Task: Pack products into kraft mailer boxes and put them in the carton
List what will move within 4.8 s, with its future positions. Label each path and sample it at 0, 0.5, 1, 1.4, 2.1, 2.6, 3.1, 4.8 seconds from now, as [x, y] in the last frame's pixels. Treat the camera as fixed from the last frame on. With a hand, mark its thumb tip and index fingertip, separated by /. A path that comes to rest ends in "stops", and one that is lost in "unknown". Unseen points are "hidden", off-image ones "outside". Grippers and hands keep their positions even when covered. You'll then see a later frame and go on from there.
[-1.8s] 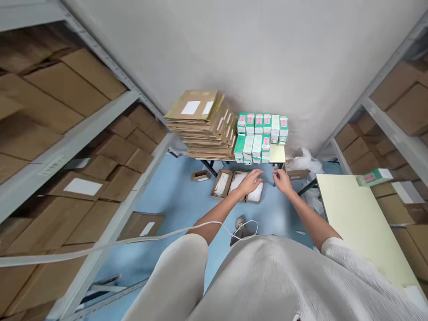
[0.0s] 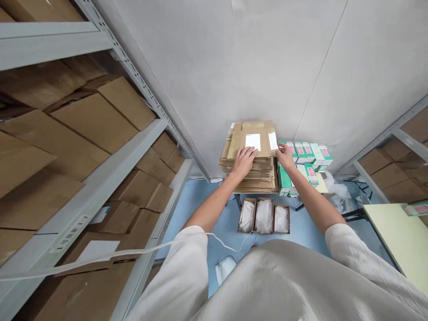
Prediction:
kraft cardboard box with white labels: [254, 140] [310, 152] [398, 215] outside outside [426, 242] [416, 243] [415, 242]
left hand: [253, 159]/[261, 151] [305, 169]/[314, 167] [386, 222]/[396, 227] [410, 244]/[421, 251] [408, 234]/[410, 238] [398, 236]/[404, 239] [390, 240]/[400, 245] [395, 221]/[398, 218]
right hand: [276, 151]/[277, 144] [319, 173]/[320, 165] [395, 231]/[388, 219] outside/[423, 251] [402, 248]/[413, 249] [425, 251]/[425, 248] [415, 247]/[423, 242] outside

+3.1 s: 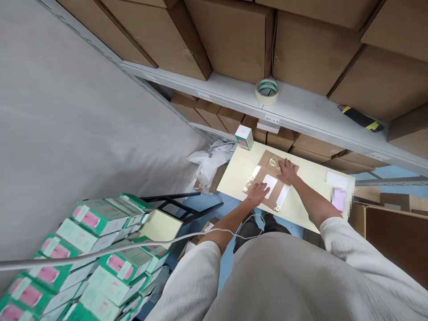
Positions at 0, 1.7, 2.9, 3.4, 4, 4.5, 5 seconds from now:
kraft cardboard box with white labels: [272, 180] [271, 182] [287, 174] [287, 174] [287, 172] stops
left hand: [261, 197]/[269, 189] [255, 170]/[255, 162] [268, 174]/[269, 159] [268, 164]/[268, 159] [265, 166]/[269, 160] stops
right hand: [277, 175]/[279, 161] [294, 182]/[303, 176] unknown

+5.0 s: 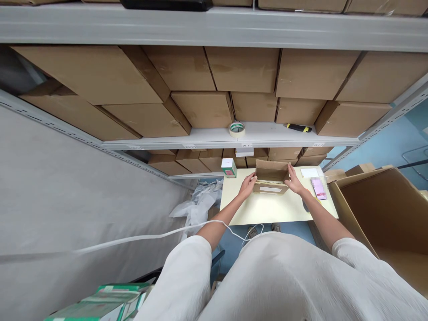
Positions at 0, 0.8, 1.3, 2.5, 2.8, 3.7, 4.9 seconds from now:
kraft cardboard box with white labels: [272, 177] [271, 180] [270, 180] [264, 188] [266, 188] [270, 188] [269, 193]
orange and blue tape dispenser: [310, 198] [310, 198] [310, 198] [310, 198] [310, 198] [309, 198] [269, 178]
left hand: [255, 179]/[256, 172] [258, 175]/[254, 173] [258, 175]/[255, 171] [254, 181]/[251, 177] [255, 184]/[251, 178] [260, 189]/[260, 183] [258, 189]/[260, 183]
right hand: [285, 182]/[287, 164] [284, 174]/[283, 175] [283, 176]/[283, 173] [278, 182]/[278, 180] [279, 183]/[279, 180] [303, 201]/[307, 202] [273, 185]/[272, 176]

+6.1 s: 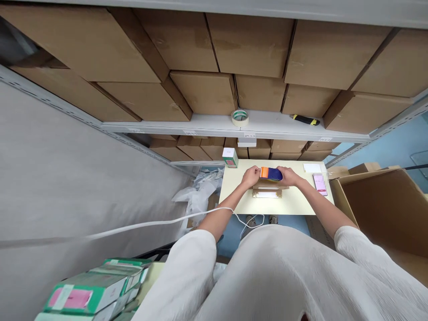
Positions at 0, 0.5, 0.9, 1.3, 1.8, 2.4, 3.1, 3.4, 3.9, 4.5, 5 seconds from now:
kraft cardboard box with white labels: [268, 187] [268, 187] [268, 187] [265, 183] [266, 183] [266, 182] [268, 184] [270, 183] [270, 180] [273, 179] [274, 179]
orange and blue tape dispenser: [271, 174] [266, 173] [269, 173] [269, 172] [267, 172] [267, 172] [268, 173] [270, 173] [282, 174] [306, 175] [307, 176]
left hand: [258, 171]/[259, 174] [251, 172]/[252, 174] [244, 173]/[245, 174] [249, 174]/[247, 175] unknown
right hand: [277, 182]/[276, 174] [274, 181]/[275, 174] [282, 178]/[278, 173] [282, 177]/[278, 171] [278, 176]/[276, 171] [279, 177]/[275, 171] [277, 177]/[273, 169] [282, 177]/[276, 169] [293, 177]/[287, 172] [318, 178]/[312, 173] [318, 180]/[314, 174]

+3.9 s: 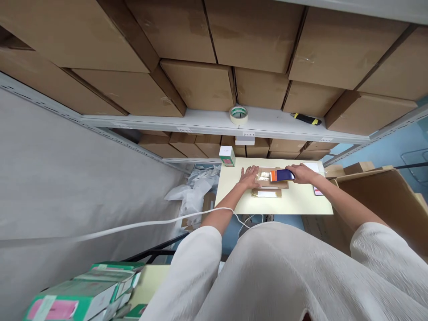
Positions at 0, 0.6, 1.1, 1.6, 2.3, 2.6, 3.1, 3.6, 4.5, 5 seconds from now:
orange and blue tape dispenser: [282, 176] [305, 176] [306, 177] [302, 176] [293, 175] [290, 180] [303, 178] stops
left hand: [261, 187]/[260, 167] [260, 187]/[260, 167] [260, 187]/[260, 166] [260, 187]/[260, 167] [260, 187]/[261, 166] [260, 188]/[261, 167] [260, 188]/[260, 168] [259, 188]/[259, 168] [262, 176]/[256, 167] [256, 173]/[258, 167]
right hand: [292, 178]/[286, 173] [317, 180]/[311, 174] [317, 181]/[312, 175] [312, 180]/[306, 173] [299, 178]/[295, 171] [297, 182]/[293, 177] [306, 177]/[307, 179] [297, 186]/[299, 183] [275, 176]/[281, 166] [284, 173]/[282, 167]

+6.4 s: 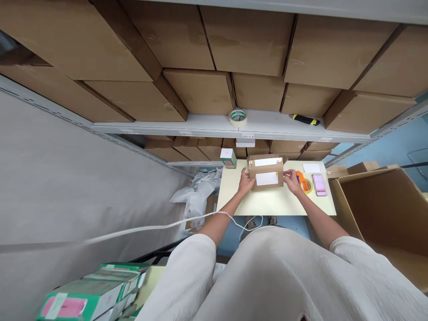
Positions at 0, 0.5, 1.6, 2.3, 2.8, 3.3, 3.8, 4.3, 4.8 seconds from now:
kraft cardboard box with white labels: [266, 171] [266, 171] [267, 179] [265, 162] [265, 161] [269, 160] stops
left hand: [255, 177]/[245, 166] [254, 185]/[247, 171] [255, 193]/[253, 177] [254, 173]/[253, 163] [255, 172]/[255, 162] [259, 188]/[261, 175] [267, 233]/[261, 219] [257, 311]/[244, 296] outside
right hand: [284, 176]/[287, 173] [289, 177]/[288, 175] [280, 191]/[280, 176] [279, 171]/[279, 161] [280, 172]/[279, 165] [279, 185]/[276, 178] [282, 216]/[275, 209] [266, 274]/[257, 267] outside

